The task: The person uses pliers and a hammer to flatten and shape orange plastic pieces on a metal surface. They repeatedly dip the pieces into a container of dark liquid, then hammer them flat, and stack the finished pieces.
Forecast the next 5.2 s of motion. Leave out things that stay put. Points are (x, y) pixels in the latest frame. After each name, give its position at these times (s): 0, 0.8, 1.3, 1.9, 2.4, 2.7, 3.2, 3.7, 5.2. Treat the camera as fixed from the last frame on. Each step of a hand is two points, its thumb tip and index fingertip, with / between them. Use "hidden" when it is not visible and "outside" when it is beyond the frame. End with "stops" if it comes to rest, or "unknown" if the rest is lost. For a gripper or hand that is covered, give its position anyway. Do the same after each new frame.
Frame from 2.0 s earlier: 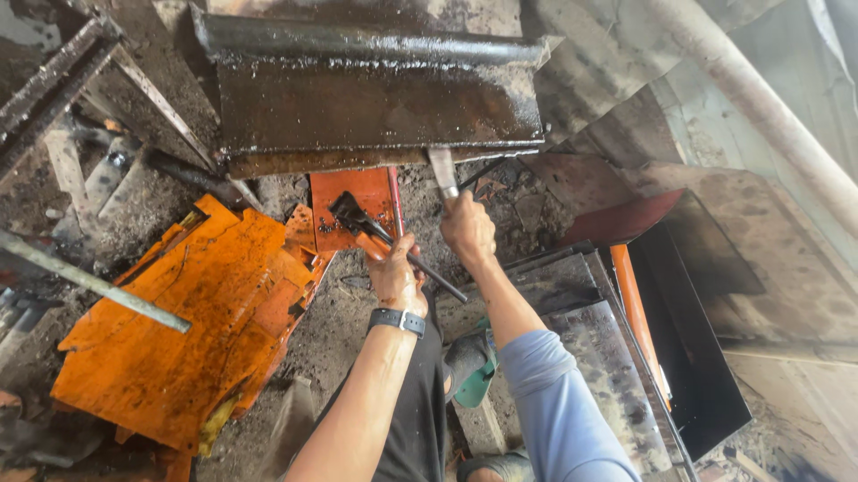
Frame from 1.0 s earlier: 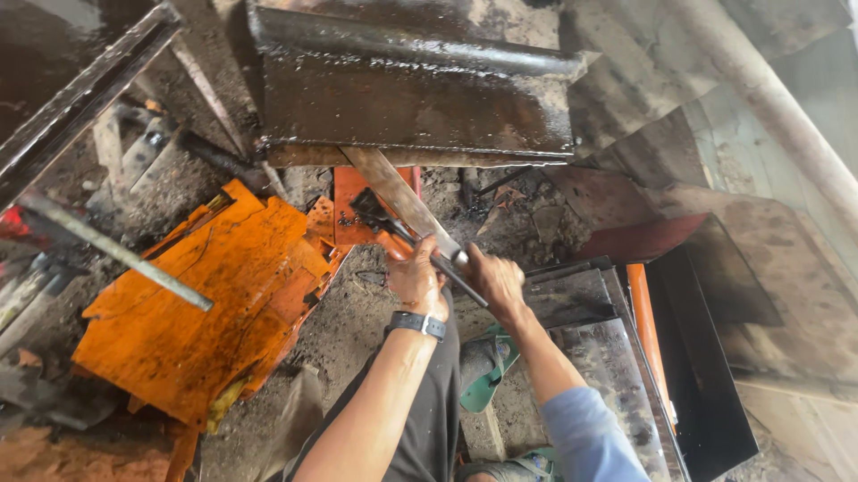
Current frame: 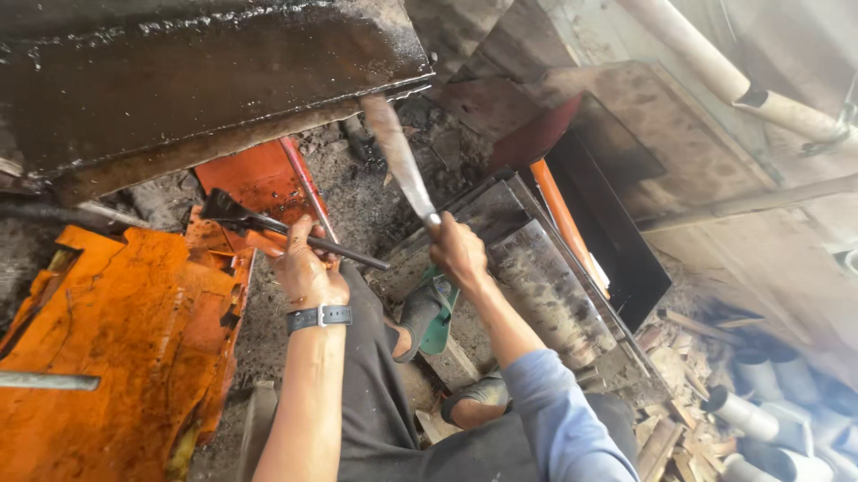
machete with wooden handle: (399, 161) (398, 112) (412, 153) (409, 187) (380, 141) (382, 200) (392, 220) (385, 217) (391, 219)
orange-handled pliers: (265, 242) (275, 228) (273, 232) (274, 231) (266, 228) (261, 230) (264, 232) (265, 229) (255, 238)
left hand: (307, 213)/(300, 220) (314, 203)/(296, 209) (311, 208)/(293, 214) (313, 207)/(303, 215) (306, 209)/(303, 218) (303, 210)/(287, 218) (306, 211)/(289, 217) (311, 211)/(299, 215) (297, 213)/(275, 218)
right hand: (437, 235)/(445, 229) (406, 161)/(419, 156) (433, 223)/(441, 226) (439, 269)/(448, 274) (431, 207)/(438, 201) (437, 296)/(440, 287) (430, 309)/(437, 304) (430, 317)/(436, 310) (462, 309)/(470, 298)

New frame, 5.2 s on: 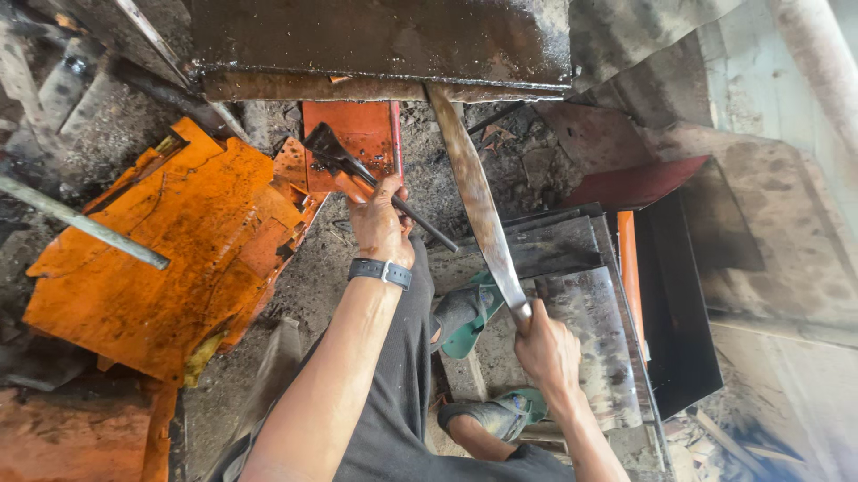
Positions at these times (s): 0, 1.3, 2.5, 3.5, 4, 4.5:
machete with wooden handle: (480, 208) (470, 207) outside outside stops
black metal tongs: (371, 181) (385, 201) (401, 208) (611, 308) (640, 349) (649, 353)
orange-handled pliers: (351, 187) (359, 205) (375, 212) (492, 196) (448, 165) (445, 237)
flat orange plastic sheet: (339, 79) (407, 114) (426, 110) (426, 110) (439, 117) (484, 200)
left hand: (398, 176)/(374, 174) (397, 180)/(398, 191) (407, 194)/(409, 199) (512, 215)/(505, 211) (468, 180)/(443, 165) (457, 269)/(453, 263)
right hand: (520, 318)/(532, 310) (503, 301)/(513, 294) (561, 56)/(600, 25) (580, 358)/(579, 346) (611, 389)/(611, 380) (620, 387)/(621, 378)

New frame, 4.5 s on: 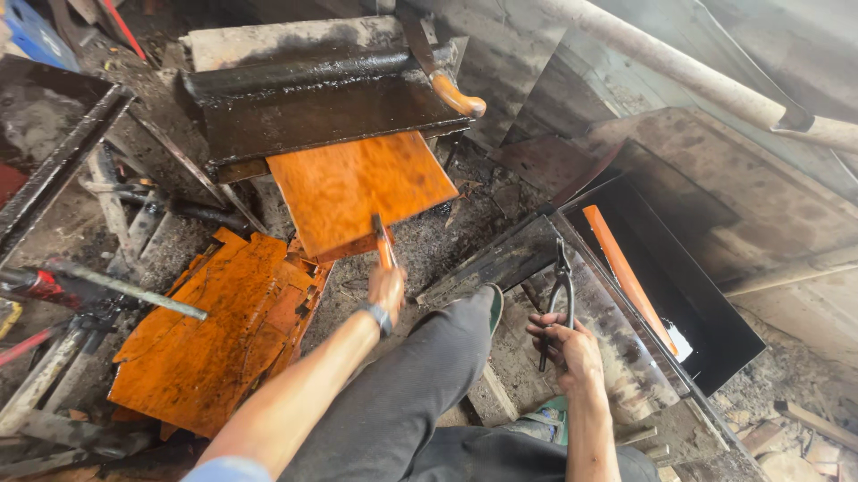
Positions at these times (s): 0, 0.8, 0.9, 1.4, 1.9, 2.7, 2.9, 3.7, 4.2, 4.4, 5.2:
black metal tongs: (560, 292) (557, 321) (552, 313) (538, 329) (534, 330) (532, 334) (531, 335) (522, 330) (585, 348) (609, 357) (689, 404)
orange-handled pliers: (385, 249) (303, 334) (288, 343) (243, 355) (256, 351) (245, 353) (249, 351) (329, 268) (594, 249) (641, 295) (632, 351)
flat orange plastic sheet: (362, 187) (267, 313) (255, 324) (200, 320) (212, 316) (204, 315) stops
left hand: (400, 271)/(398, 269) (338, 348)/(330, 349) (320, 354)/(314, 355) (273, 362)/(275, 360) (283, 346)/(287, 348) (272, 354)/(271, 353) (278, 350)/(278, 346) (354, 306)/(357, 280) (604, 306)/(612, 282) (630, 343)/(641, 331) (658, 366)/(653, 370)
right hand: (550, 329)/(547, 320) (550, 343)/(548, 336) (546, 343)/(544, 336) (532, 352)/(533, 343) (531, 355)/(528, 347) (530, 359)/(529, 351) (529, 358)/(529, 350) (517, 349)/(510, 344) (568, 368)/(566, 363) (588, 374)/(586, 368) (661, 427)/(667, 417)

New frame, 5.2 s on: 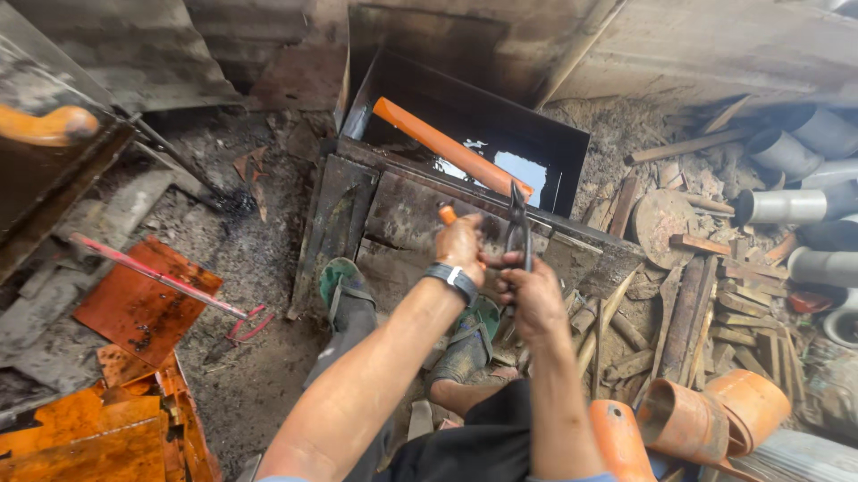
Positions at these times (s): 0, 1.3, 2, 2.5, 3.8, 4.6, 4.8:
black metal tongs: (517, 230) (479, 164) (472, 171) (493, 165) (489, 171) (477, 167) (502, 170)
orange-handled pliers: (448, 217) (470, 184) stops
long curled orange plastic piece: (450, 150) (456, 160) (437, 155) (439, 151) (452, 173) (430, 163) (451, 172)
left hand: (476, 213)/(476, 220) (501, 193)/(499, 197) stops
right hand: (508, 270)/(508, 258) (495, 183)/(492, 175) (505, 192)/(503, 189) (506, 168)/(505, 168) (513, 182)/(506, 178) (509, 185)/(501, 176) (522, 182)/(518, 179)

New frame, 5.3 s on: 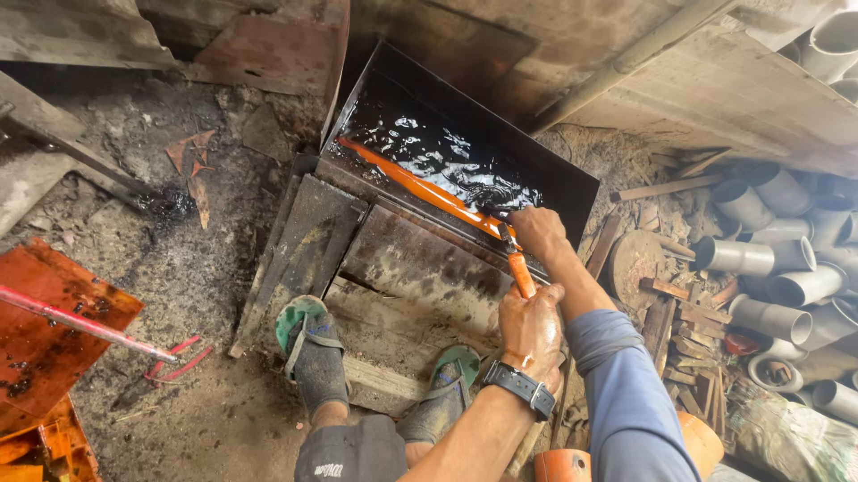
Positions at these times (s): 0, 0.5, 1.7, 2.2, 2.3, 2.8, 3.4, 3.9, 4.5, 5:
black metal tongs: (499, 214) (511, 215) (548, 249) (561, 224) (561, 215) (482, 179) (488, 209) (482, 190) (492, 205) (488, 211)
orange-handled pliers: (519, 268) (520, 266) (515, 270) (521, 271) (520, 271) (499, 263) stops
long curled orange plastic piece: (424, 189) (428, 193) (428, 193) (431, 173) (430, 171) (447, 185) (421, 171) (445, 198) (443, 196) (452, 202)
left hand: (557, 288)/(551, 290) (562, 286)/(551, 291) (554, 284)/(542, 286) (560, 286)/(547, 291) (559, 285)/(545, 290) (538, 273)/(530, 283) (543, 270)/(535, 278) (544, 275)/(534, 286) (546, 273)/(538, 278) (544, 273)/(535, 279)
right hand: (522, 227)/(517, 228) (554, 235)/(525, 219) (566, 259)/(557, 248) (574, 249)/(567, 228) (573, 241)/(565, 225) (506, 197)/(505, 200) (525, 230)/(519, 222) (503, 198)/(503, 203) (533, 223)/(524, 219) (531, 234)/(513, 223)

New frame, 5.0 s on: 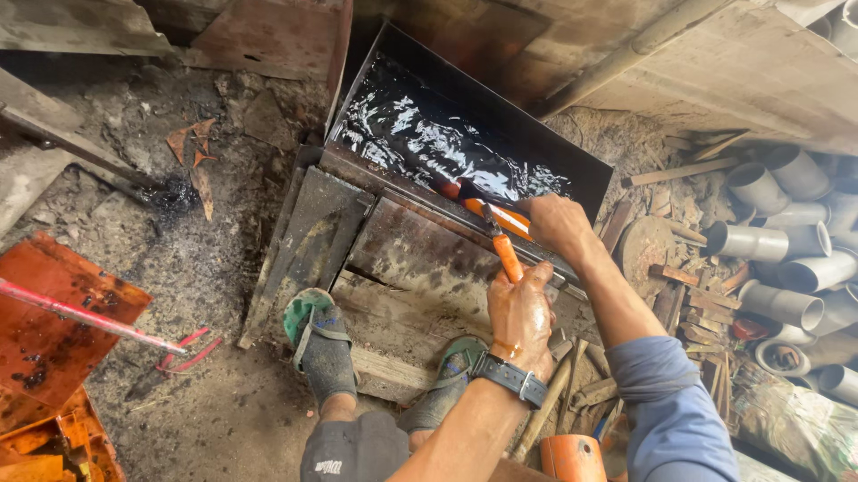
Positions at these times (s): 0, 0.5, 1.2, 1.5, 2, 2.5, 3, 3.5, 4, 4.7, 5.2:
black metal tongs: (489, 199) (459, 201) (480, 193) (476, 195) (476, 200) (523, 190) (495, 199) (514, 198) (553, 220) (482, 189) (488, 197)
long curled orange plastic piece: (453, 190) (440, 195) (446, 176) (453, 184) (452, 178) (452, 173) (453, 188) (471, 182) (484, 174) (451, 168) (426, 164)
right hand: (533, 224)/(515, 212) (502, 216)/(508, 219) (521, 210)/(521, 206) (512, 215)/(516, 207) (514, 211)/(518, 212) (553, 222)/(553, 219) (528, 223)/(528, 221) (542, 217)/(541, 218) (574, 233)/(574, 233) (512, 201)/(521, 183) (529, 210)/(537, 210)

